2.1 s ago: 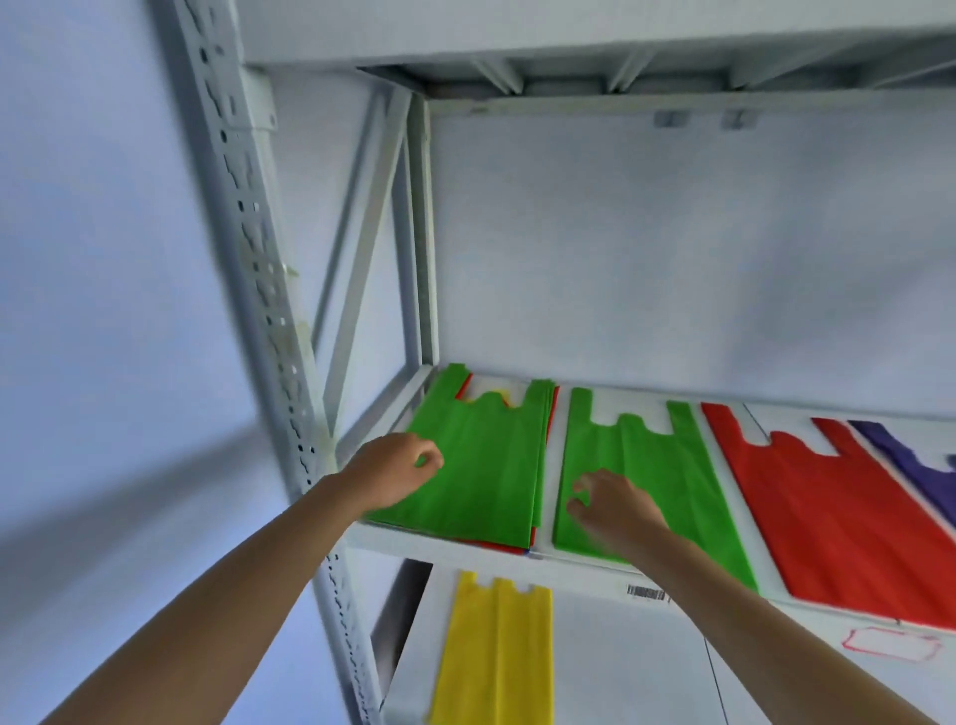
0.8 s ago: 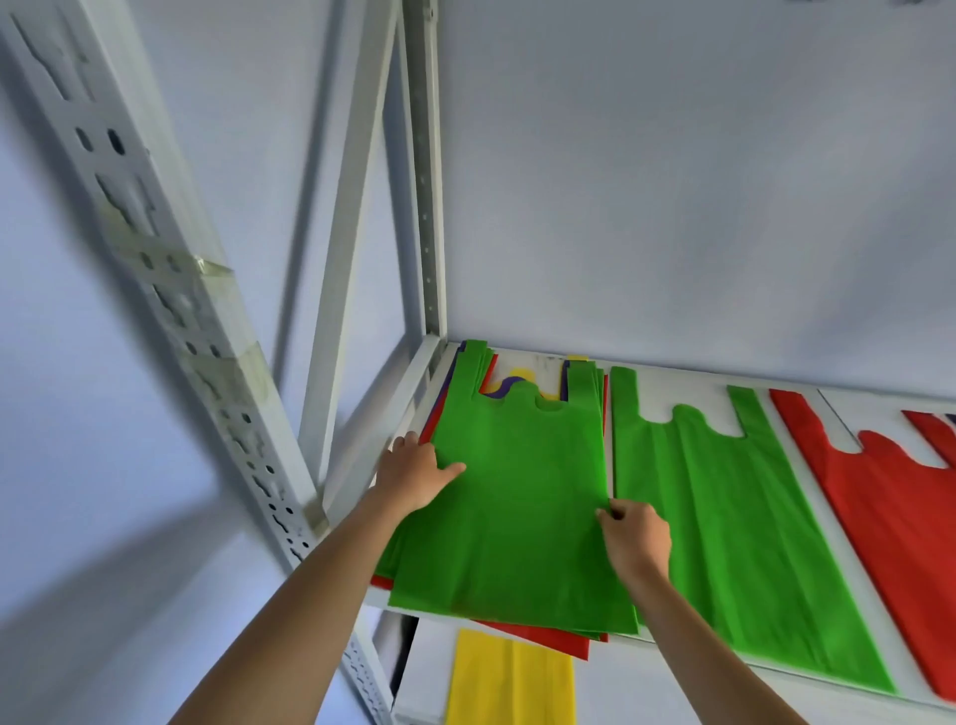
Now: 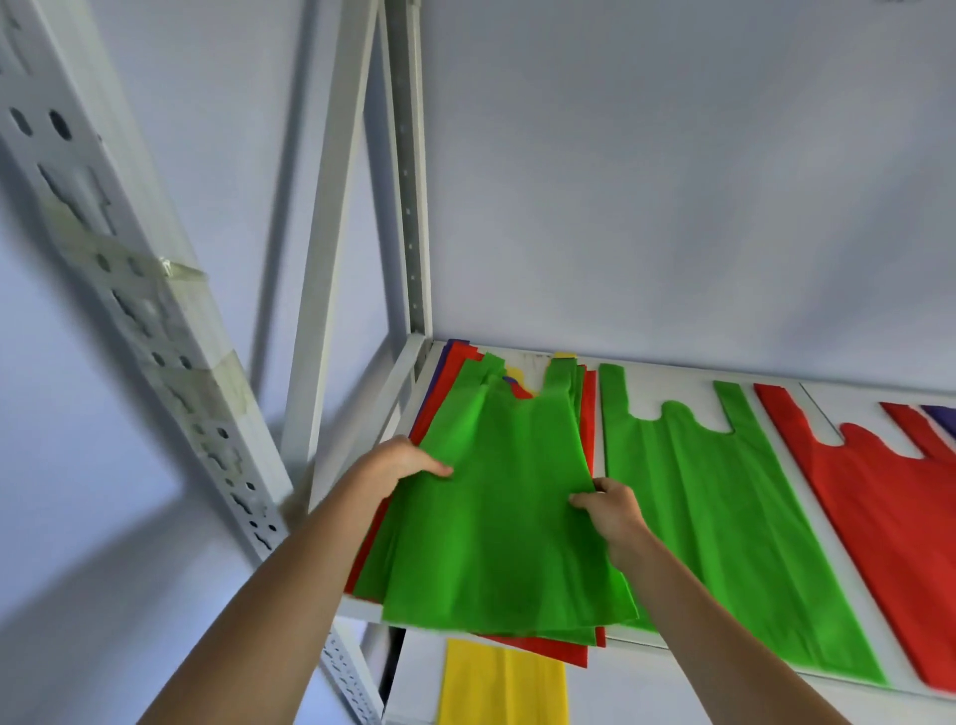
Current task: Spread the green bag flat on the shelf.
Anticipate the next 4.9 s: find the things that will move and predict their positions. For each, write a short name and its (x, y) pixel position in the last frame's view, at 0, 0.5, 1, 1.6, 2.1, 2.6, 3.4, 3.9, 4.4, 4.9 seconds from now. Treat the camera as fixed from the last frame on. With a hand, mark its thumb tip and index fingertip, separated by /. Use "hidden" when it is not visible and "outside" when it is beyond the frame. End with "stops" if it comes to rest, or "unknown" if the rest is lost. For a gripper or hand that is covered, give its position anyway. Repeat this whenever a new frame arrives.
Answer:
green fabric bags: (505, 508) (499, 520) (491, 521) (496, 536) (495, 538) (498, 539) (616, 444) (765, 341) (706, 525) (698, 525)
left hand: (455, 474)/(412, 450) (448, 463)/(434, 461) (444, 466)/(431, 464) (445, 453)/(431, 453) (444, 441)/(426, 429) (445, 449)/(427, 439) (543, 335)/(552, 334) (677, 258)/(673, 241) (634, 450)/(612, 424) (609, 455)/(595, 435)
right hand: (572, 503)/(579, 491) (574, 514)/(588, 490) (550, 500)/(570, 476) (574, 527)/(572, 521) (574, 522)/(570, 519) (568, 539)/(585, 510) (716, 445)/(705, 424) (884, 344)/(864, 324) (804, 564)/(794, 540) (805, 533)/(809, 526)

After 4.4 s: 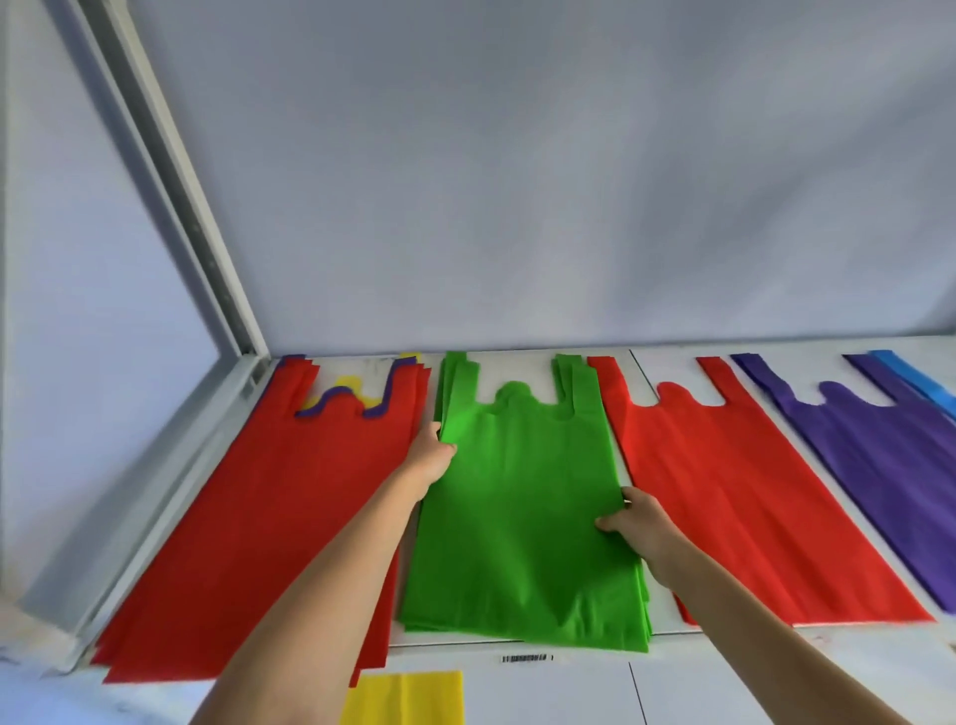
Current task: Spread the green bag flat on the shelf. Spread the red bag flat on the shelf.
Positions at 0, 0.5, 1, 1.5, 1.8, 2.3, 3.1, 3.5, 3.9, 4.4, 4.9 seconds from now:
red fabric bags: (284, 516) (284, 516) (284, 516) (284, 516) (132, 569) (161, 561) (215, 565) (225, 603) (227, 621) (377, 503) (734, 363)
left hand: (452, 445)/(437, 420) (430, 454)/(423, 434) (441, 446)/(426, 437) (263, 432)/(258, 450) (269, 483)/(237, 478) (284, 483)/(265, 454) (268, 463)/(258, 460) (246, 487)/(242, 490) (242, 479)/(248, 472) (330, 349)/(336, 342) (603, 275)/(608, 266)
right hand: (600, 528)/(598, 505) (599, 497)/(610, 489) (593, 500)/(611, 493) (474, 467)/(485, 452) (374, 498)/(405, 494) (386, 502)/(389, 491) (381, 488)/(389, 487) (368, 517)/(365, 509) (359, 561)/(352, 518) (474, 460)/(464, 473) (825, 343)/(815, 320)

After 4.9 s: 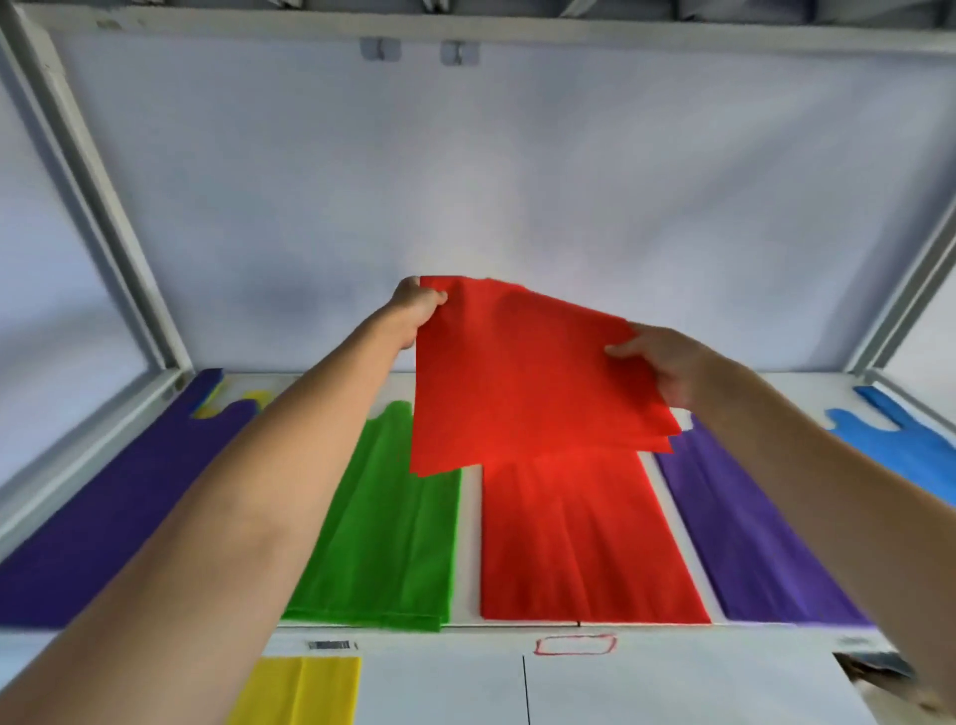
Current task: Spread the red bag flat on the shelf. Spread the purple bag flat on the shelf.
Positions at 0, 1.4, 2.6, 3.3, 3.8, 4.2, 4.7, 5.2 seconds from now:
red fabric bags: (530, 374) (565, 509) stops
purple fabric bags: (119, 501) (119, 501) (192, 505) (182, 507) (169, 506) (167, 522) (169, 519) (168, 464)
left hand: (443, 298)/(449, 291) (486, 438)/(475, 426) (127, 489)/(102, 490) (116, 480)/(117, 465) (129, 437)/(138, 472) (116, 489)/(126, 484) (124, 464)/(133, 466) (112, 405)/(127, 398)
right hand: (604, 358)/(591, 338) (675, 539)/(683, 522) (225, 508)/(264, 481) (221, 506)/(236, 491) (224, 507)/(237, 483) (196, 514)/(209, 513) (212, 521)/(213, 513) (254, 471)/(245, 463)

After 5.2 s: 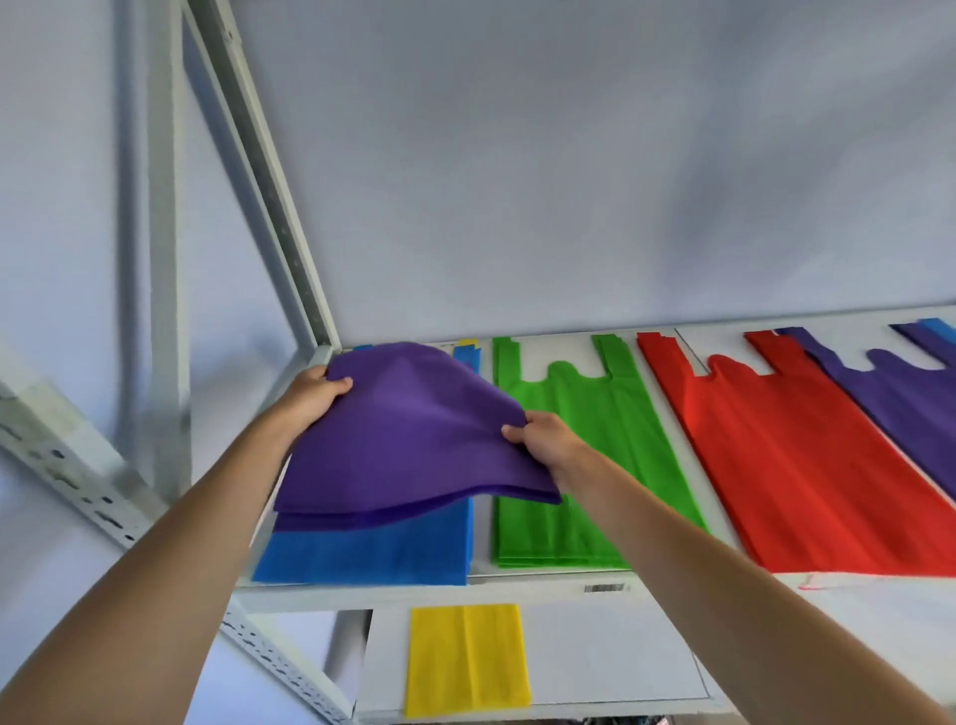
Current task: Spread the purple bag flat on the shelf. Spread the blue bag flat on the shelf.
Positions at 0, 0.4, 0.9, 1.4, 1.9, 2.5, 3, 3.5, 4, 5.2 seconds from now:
purple fabric bags: (411, 433) (622, 390) (930, 365) outside (939, 452) (831, 357) stops
blue fabric bags: (381, 546) (381, 546) (381, 546) (381, 546) (381, 546) (381, 546) (381, 546) (381, 546) (381, 546) (405, 477)
left hand: (351, 380)/(353, 374) (555, 311)/(552, 302) (840, 300)/(859, 301) (945, 194)/(952, 173) (879, 395)/(856, 394) (896, 379)/(869, 375) (825, 405)/(789, 409) (471, 489)/(461, 488) (317, 488)/(316, 489) (327, 460)/(308, 447)
right hand: (502, 435)/(491, 428) (774, 360)/(754, 344) outside outside outside outside outside/(921, 362) (653, 468)/(637, 443) (473, 472)/(484, 462) (452, 479)/(478, 467)

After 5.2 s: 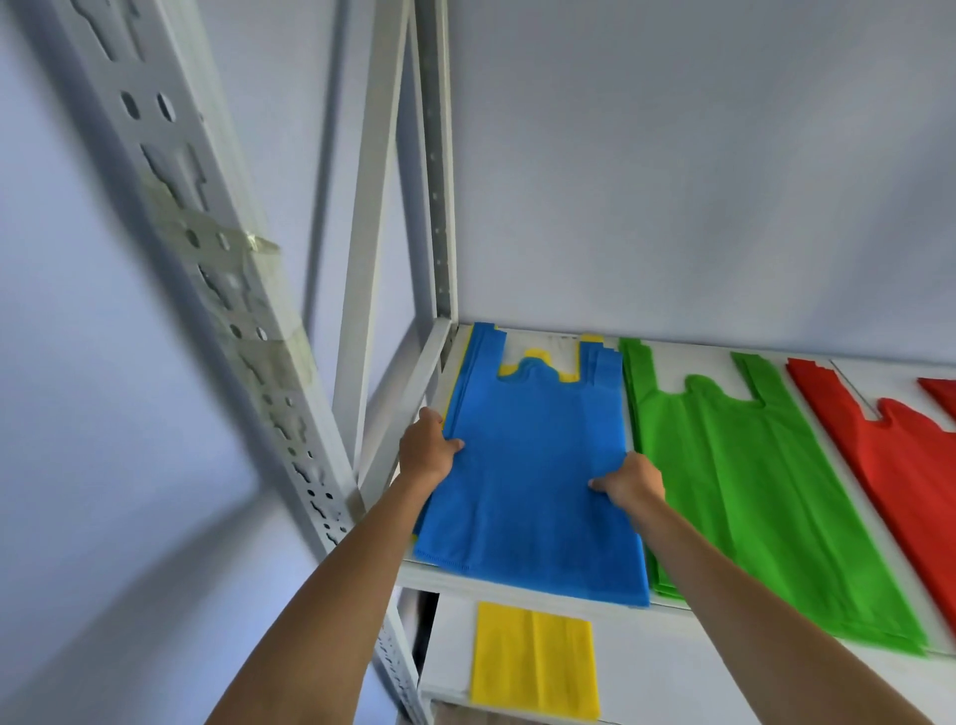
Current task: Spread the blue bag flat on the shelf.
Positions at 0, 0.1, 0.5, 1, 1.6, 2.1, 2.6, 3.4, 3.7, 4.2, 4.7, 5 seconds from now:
blue fabric bags: (532, 471) (533, 471) (536, 468) (532, 471) (538, 484) (548, 479) outside outside outside outside outside outside
left hand: (459, 439)/(438, 422) (458, 438)/(449, 426) (437, 474)/(443, 450) (461, 431)/(444, 437) (476, 436)/(470, 439) (488, 398)/(491, 392) (801, 304)/(799, 290) outside outside outside outside outside
right hand: (588, 484)/(613, 475) (591, 480)/(609, 478) (599, 472)/(612, 477) (591, 468)/(600, 466) (596, 462)/(596, 468) (629, 491)/(606, 464) outside outside outside outside outside outside

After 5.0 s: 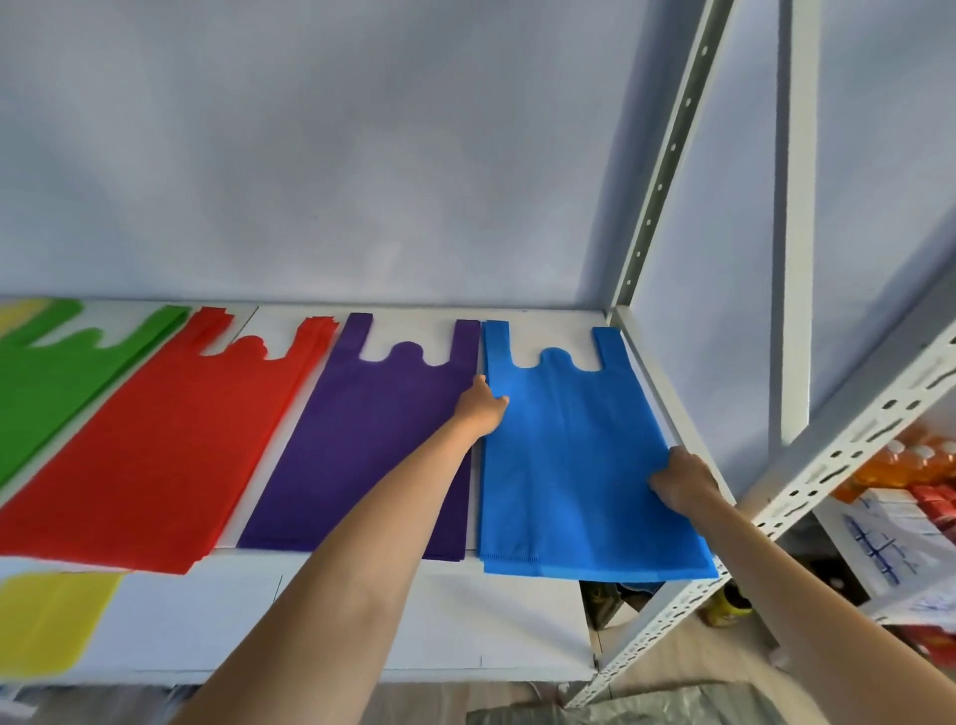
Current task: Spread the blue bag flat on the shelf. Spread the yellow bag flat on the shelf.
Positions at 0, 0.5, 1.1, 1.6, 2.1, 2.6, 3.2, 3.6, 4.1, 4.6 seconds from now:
blue fabric bags: (575, 460) (544, 471) hidden hidden hidden hidden hidden hidden hidden hidden
yellow fabric bag: (48, 622) (48, 622) (48, 622) (48, 622) (48, 622) (48, 622) (48, 593) outside outside outside
left hand: (502, 396)/(482, 376) (251, 356)/(258, 356) outside outside outside outside (15, 587)/outside outside outside outside
right hand: (662, 480)/(667, 467) (375, 370)/(396, 340) outside outside outside outside (66, 632)/(96, 628) outside outside outside

